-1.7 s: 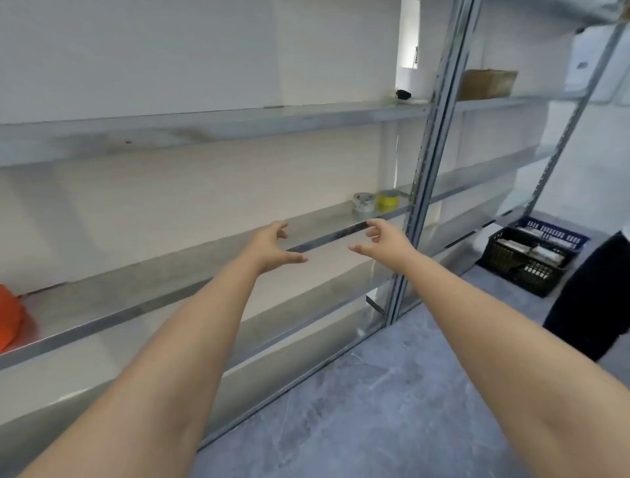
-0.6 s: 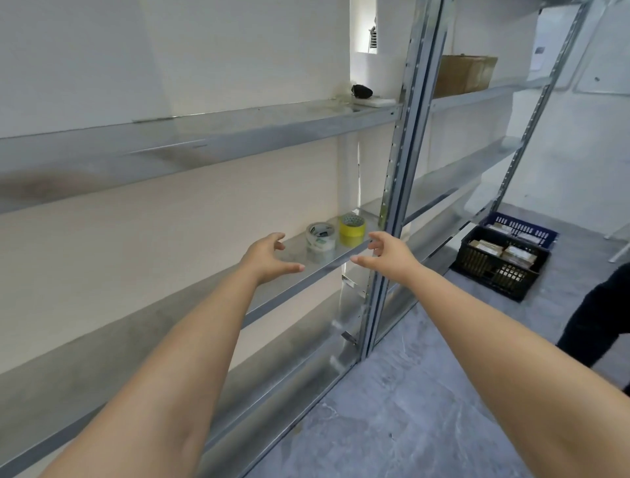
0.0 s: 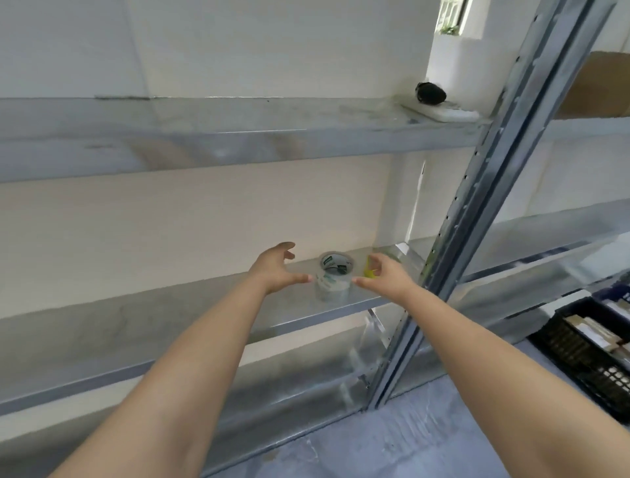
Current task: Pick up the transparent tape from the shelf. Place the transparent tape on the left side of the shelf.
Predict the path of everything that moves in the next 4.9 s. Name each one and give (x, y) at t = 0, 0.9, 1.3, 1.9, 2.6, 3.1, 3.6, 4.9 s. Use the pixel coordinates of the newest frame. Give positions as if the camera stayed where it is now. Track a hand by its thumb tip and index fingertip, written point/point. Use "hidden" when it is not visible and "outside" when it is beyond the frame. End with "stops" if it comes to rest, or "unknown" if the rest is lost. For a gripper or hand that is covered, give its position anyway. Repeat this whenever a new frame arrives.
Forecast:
transparent tape roll: (336, 271) (336, 267) (336, 266) (306, 239) (185, 270) outside outside outside
left hand: (314, 277)/(294, 244) (332, 284)/(311, 253) (335, 283)/(325, 259) (304, 263)/(289, 233) (191, 297)/(154, 269) (15, 363)/outside outside outside
right hand: (350, 280)/(369, 255) (337, 284)/(351, 257) (336, 285)/(345, 262) (308, 264)/(311, 237) (194, 296)/(190, 256) (22, 359)/(28, 300) outside outside

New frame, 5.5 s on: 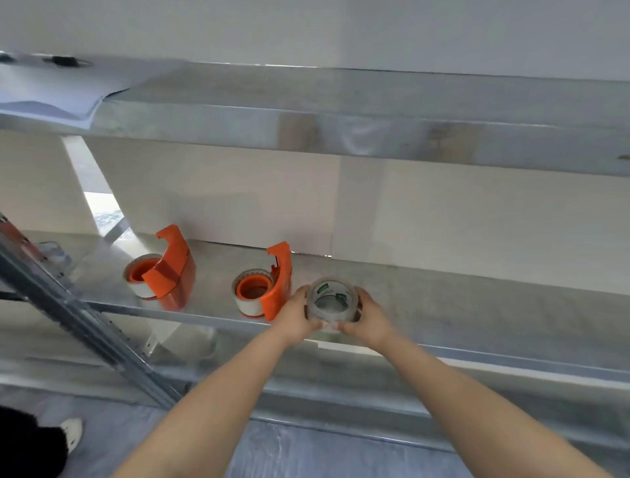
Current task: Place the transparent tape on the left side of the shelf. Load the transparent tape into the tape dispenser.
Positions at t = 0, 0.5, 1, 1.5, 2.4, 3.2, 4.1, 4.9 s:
transparent tape roll: (332, 302) (330, 289) (330, 289) (330, 289) (330, 289) (321, 291) (262, 258) (246, 281)
orange tape dispenser: (273, 284) (273, 284) (270, 270) (264, 258) (250, 263) (261, 270) (238, 235) (253, 264)
empty tape core: (253, 293) (253, 293) (254, 280) (248, 270) (323, 247) (329, 261) stops
left hand: (327, 325)/(318, 292) (263, 277)/(242, 256) (246, 282)/(247, 289) (244, 261)/(255, 262) (216, 274)/(231, 266) (222, 274)/(238, 269) (294, 289)/(250, 251) (275, 291)/(250, 274)
right hand: (334, 329)/(345, 293) (279, 317)/(292, 262) (262, 292)/(270, 286) (265, 293)/(263, 272) (332, 257)/(335, 255) (318, 325)/(339, 313) (265, 268)/(255, 263) (254, 259)/(255, 257)

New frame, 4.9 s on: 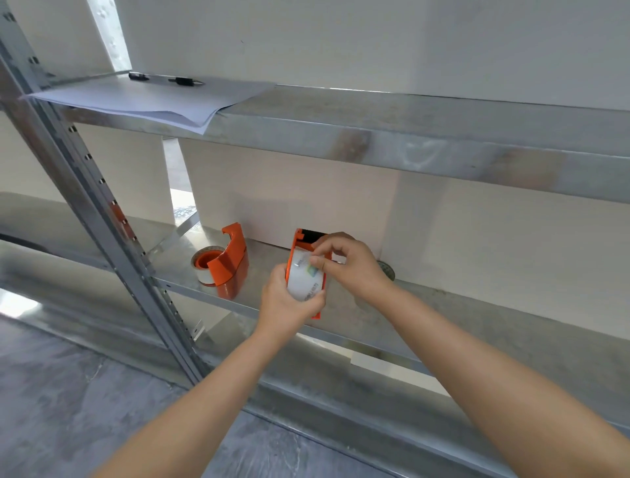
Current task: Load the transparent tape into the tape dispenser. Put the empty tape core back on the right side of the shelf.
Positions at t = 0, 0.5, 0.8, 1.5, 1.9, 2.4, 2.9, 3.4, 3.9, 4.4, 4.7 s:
transparent tape roll: (305, 275) (308, 284) (310, 304) (315, 306) (325, 308) (326, 305) (308, 274) (308, 292) stops
orange tape dispenser: (307, 264) (321, 290) (319, 302) (324, 295) (335, 288) (341, 284) (327, 266) (321, 275) (323, 279) stops
left hand: (325, 291)/(305, 273) (331, 299)/(307, 282) (328, 322)/(306, 303) (334, 326)/(313, 310) (346, 330)/(320, 310) (346, 328)/(322, 309) (322, 265)/(307, 268) (283, 276)/(291, 296) (299, 284)/(292, 285) (296, 270)/(285, 268) (372, 270)/(368, 249)
right hand: (310, 259)/(312, 258) (314, 242)/(315, 246) (350, 204)/(351, 208) (362, 230)/(363, 238) (350, 263)/(352, 266) (344, 283)/(332, 294) (343, 277)/(317, 278) (322, 292)/(318, 271) (325, 286)/(332, 287) (350, 281)/(363, 277) (383, 289)/(404, 274)

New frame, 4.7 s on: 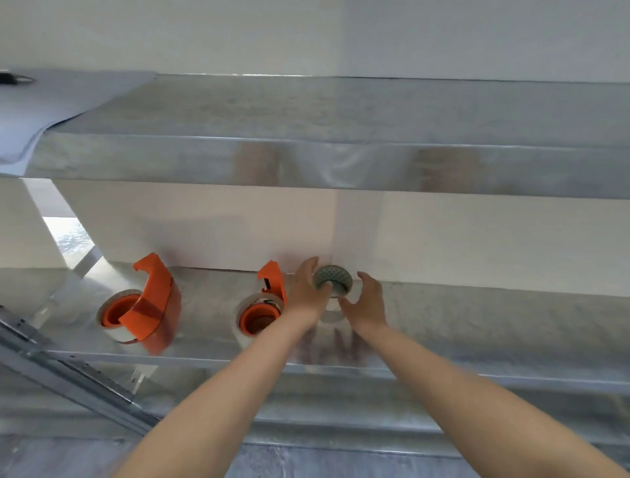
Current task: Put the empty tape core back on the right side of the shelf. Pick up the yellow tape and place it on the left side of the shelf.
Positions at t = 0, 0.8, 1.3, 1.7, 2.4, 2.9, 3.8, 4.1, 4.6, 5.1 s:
empty tape core: (333, 284) (396, 284) (578, 323) outside outside outside outside outside stops
left hand: (327, 283)/(317, 259) (407, 302)/(373, 270) (597, 355)/(547, 306) outside outside outside outside outside outside outside
right hand: (341, 299)/(359, 275) (396, 307)/(413, 289) (566, 345)/(591, 330) outside outside outside outside outside outside outside

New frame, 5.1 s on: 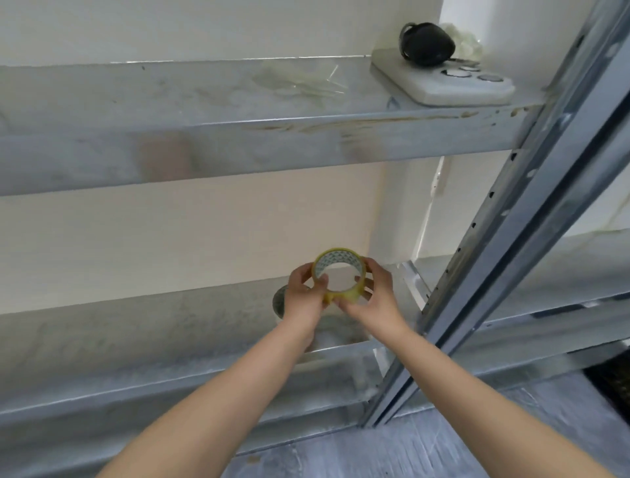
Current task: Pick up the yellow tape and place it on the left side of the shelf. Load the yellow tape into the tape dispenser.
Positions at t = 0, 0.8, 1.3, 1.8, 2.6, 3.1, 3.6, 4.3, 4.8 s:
yellow tape roll: (339, 274) outside outside outside outside outside outside outside outside
left hand: (323, 277)/(317, 266) outside outside outside outside outside outside outside outside
right hand: (328, 296)/(349, 263) (28, 370)/(15, 366) outside outside outside outside outside outside outside

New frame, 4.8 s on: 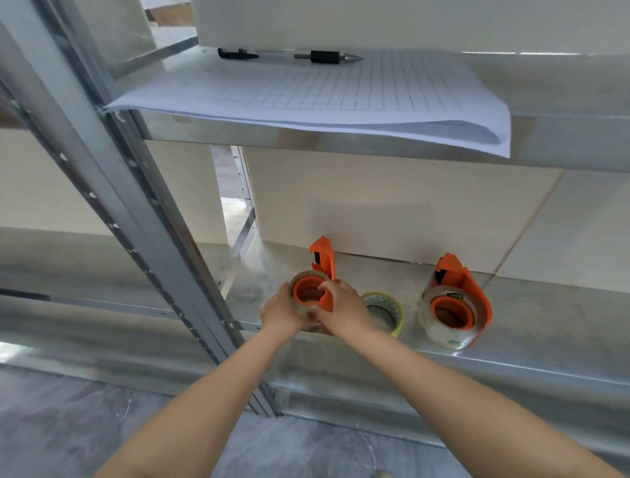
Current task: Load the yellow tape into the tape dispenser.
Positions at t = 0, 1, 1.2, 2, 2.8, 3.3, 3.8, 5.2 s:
yellow tape roll: (382, 314) (382, 314) (382, 314) (374, 313) (318, 265) (309, 267) (313, 291) (323, 326)
orange tape dispenser: (319, 277) (321, 248) (294, 256) (299, 262) (313, 243) (317, 232) (318, 250) (318, 289)
empty tape core: (308, 292) (302, 259) (344, 223) (367, 252) stops
left hand: (322, 314)/(296, 286) (270, 251)/(301, 252) (257, 265)/(269, 259) (265, 266)/(280, 262) (343, 284)/(305, 261) (325, 296)/(310, 268) (343, 321)/(313, 290) (324, 361)/(300, 346)
right hand: (312, 307)/(318, 289) (308, 279)/(309, 270) (346, 248)/(350, 245) (351, 336)/(371, 337) (322, 301)/(316, 289) (334, 257)/(327, 244) (319, 252)/(317, 262) (349, 262)/(342, 268)

